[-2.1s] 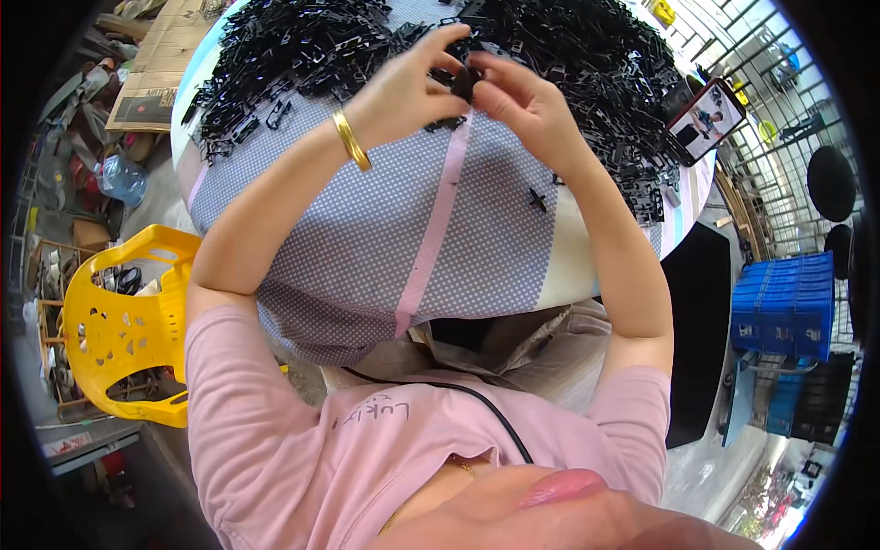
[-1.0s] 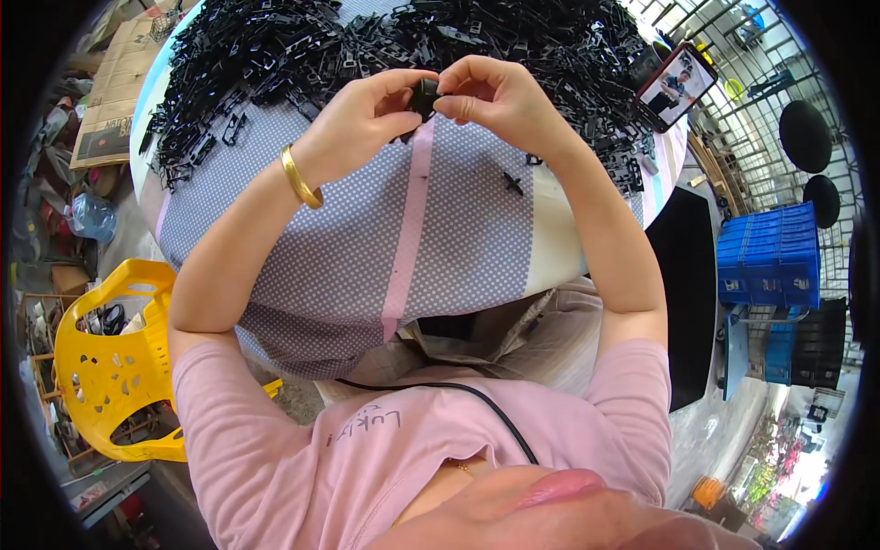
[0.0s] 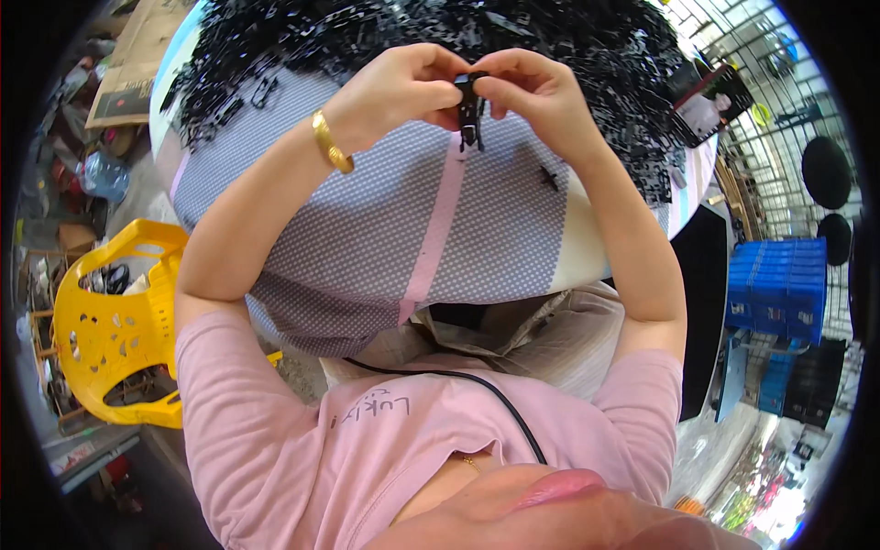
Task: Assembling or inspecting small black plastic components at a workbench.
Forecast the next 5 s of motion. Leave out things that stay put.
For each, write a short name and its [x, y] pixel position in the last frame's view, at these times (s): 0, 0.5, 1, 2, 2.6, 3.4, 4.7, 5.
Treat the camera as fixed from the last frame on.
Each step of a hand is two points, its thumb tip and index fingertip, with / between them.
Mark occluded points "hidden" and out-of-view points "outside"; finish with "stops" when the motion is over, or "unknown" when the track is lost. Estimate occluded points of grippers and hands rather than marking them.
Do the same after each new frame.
stack of black plastic clips: [470, 110] [468, 87] [467, 61] [459, 69] [479, 101] [457, 83] [476, 59] [508, 180]
left hand: [450, 90]/[460, 74] [445, 74]/[463, 66] [457, 74]/[455, 51] [464, 74]/[468, 56] [473, 93]/[479, 83] [437, 67]/[449, 66] [464, 69]/[468, 46] [502, 188]/[516, 166]
right hand: [479, 86]/[471, 71] [503, 68]/[491, 67] [504, 52]/[505, 57] [486, 74]/[505, 71] [529, 3]/outside [477, 88]/[459, 65] [502, 45]/[480, 35] [529, 21]/outside

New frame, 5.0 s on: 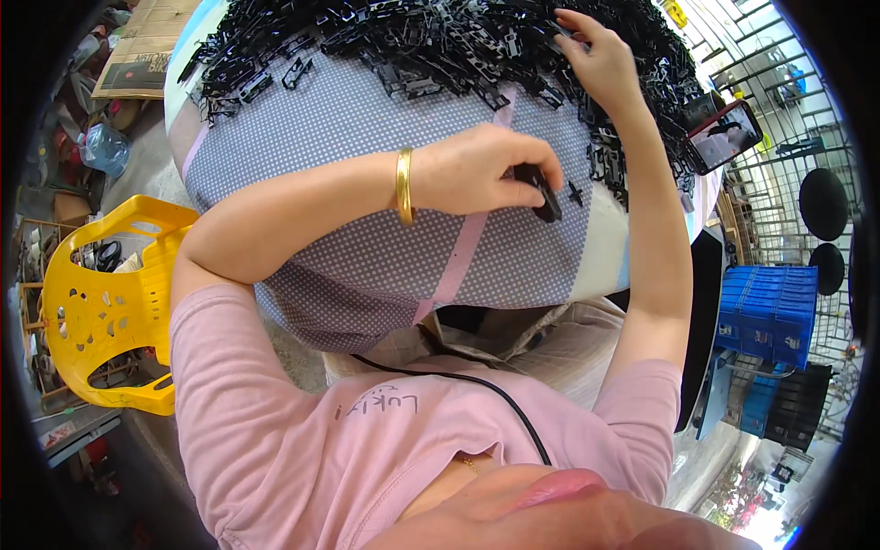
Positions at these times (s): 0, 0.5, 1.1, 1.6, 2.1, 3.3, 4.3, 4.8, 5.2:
stack of black plastic clips: [539, 192] [503, 211] stops
stack of black plastic clips: hidden [485, 59] [512, 77] [501, 61] [480, 74] [492, 72] [530, 126] [525, 203] [525, 203]
left hand: [537, 200]/[549, 180] [509, 84]/[512, 50] [498, 82]/[505, 78] [475, 49]/[485, 43] [489, 74]/[489, 57] [467, 52]/[489, 61] [528, 127]/[539, 106] [494, 48]/[492, 52] [472, 38]/[479, 35]
right hand: [569, 40]/[560, 18] [512, 77]/[499, 54] [544, 65]/[549, 53] [526, 62]/[527, 59] [506, 85]/[530, 87] [517, 82]/[512, 44] [555, 20]/[557, 11] [527, 11]/outside [501, 22]/[488, 20]

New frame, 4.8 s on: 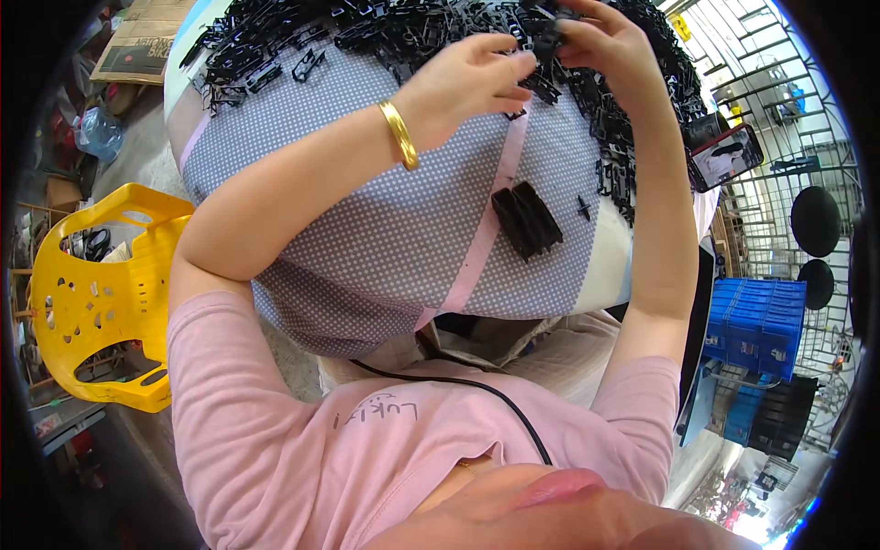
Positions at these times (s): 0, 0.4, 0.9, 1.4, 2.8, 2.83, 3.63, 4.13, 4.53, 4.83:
stack of black plastic clips: hidden [515, 41] [521, 52] [513, 63] [526, 79] [533, 80] [516, 66] [515, 62] [493, 59] [509, 51]
left hand: [526, 58]/[520, 60] [505, 45]/[509, 41] [505, 44]/[508, 40] [505, 46]/[503, 36] [507, 51]/[523, 65] [508, 51]/[523, 66] [493, 47]/[510, 54] [491, 44]/[508, 48] [504, 51]/[500, 42] [501, 45]/[501, 29]
right hand: [560, 23]/[558, 6] [530, 31]/[517, 27] [572, 42]/[573, 33] [576, 46]/[567, 45] [564, 20]/[574, 41] [565, 19]/[574, 30] [543, 59]/[542, 66] [542, 60]/[542, 65] [524, 63]/[522, 66] [539, 59]/[543, 48]

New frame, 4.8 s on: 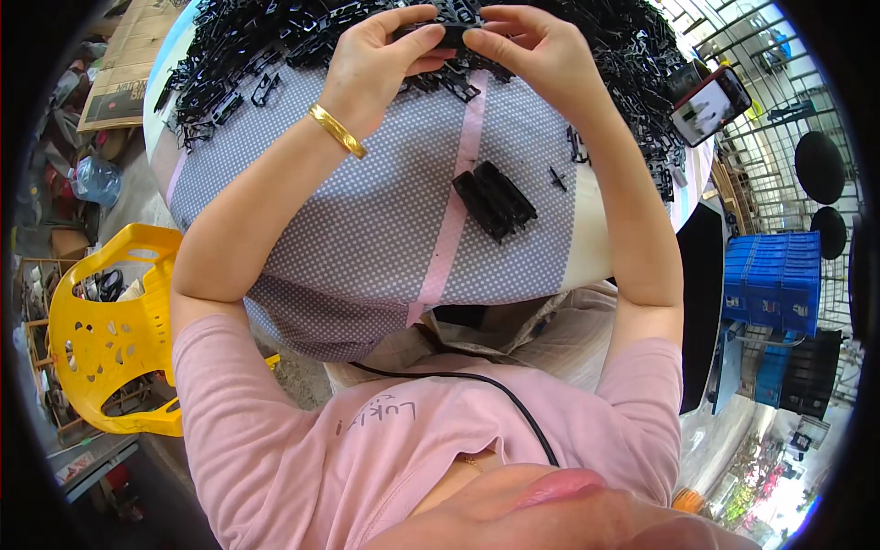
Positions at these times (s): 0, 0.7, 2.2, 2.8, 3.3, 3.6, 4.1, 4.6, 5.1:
stack of black plastic clips: [440, 36] [518, 183] [542, 241] stops
stack of black plastic clips: hidden hidden [446, 68] [424, 66] [454, 57] [446, 54] [449, 48] [439, 43] [492, 94]
left hand: [432, 32]/[433, 16] [508, 190]/[529, 172] [447, 46]/[446, 46] [427, 37]/[420, 45] [426, 33]/[446, 47] [426, 33]/[452, 44] [430, 27]/[449, 38] [429, 21]/[455, 31] [476, 69]/[491, 73]
right hand: [470, 36]/[477, 24] [539, 20]/[538, 14] [497, 61]/[498, 51] [490, 55]/[496, 44] [503, 21]/[494, 2] [473, 43]/[465, 28] [481, 42]/[473, 28] [458, 52]/[446, 31] outside

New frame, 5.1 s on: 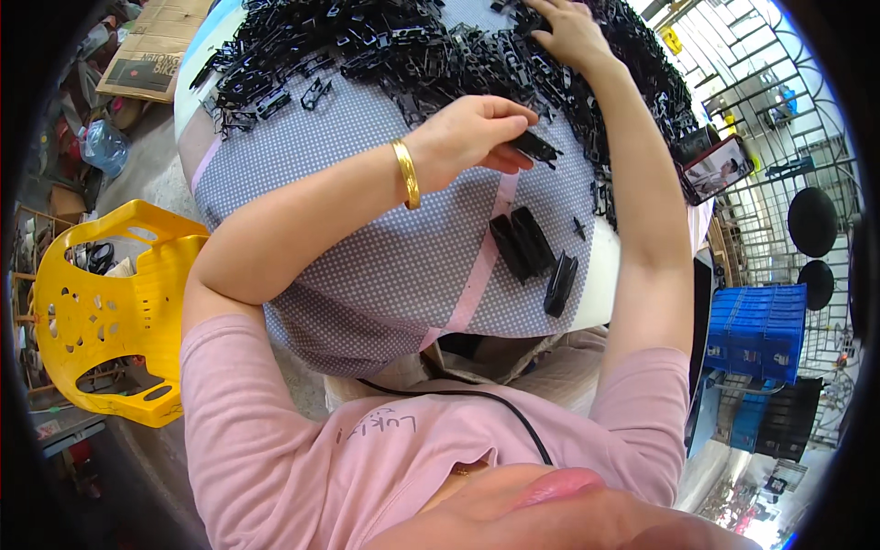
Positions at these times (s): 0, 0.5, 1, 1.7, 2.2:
stack of black plastic clips: [533, 144] [515, 120] [509, 112] [521, 102] [517, 94]
left hand: [525, 119]/[534, 124] [506, 100]/[516, 105] [488, 91]/[507, 101] [507, 98]/[520, 88] [518, 103]/[519, 67]
right hand: [542, 33]/[532, 3] [539, 77]/[546, 69] [552, 95]/[544, 87] [526, 107]/[528, 115] [514, 104]/[528, 79]

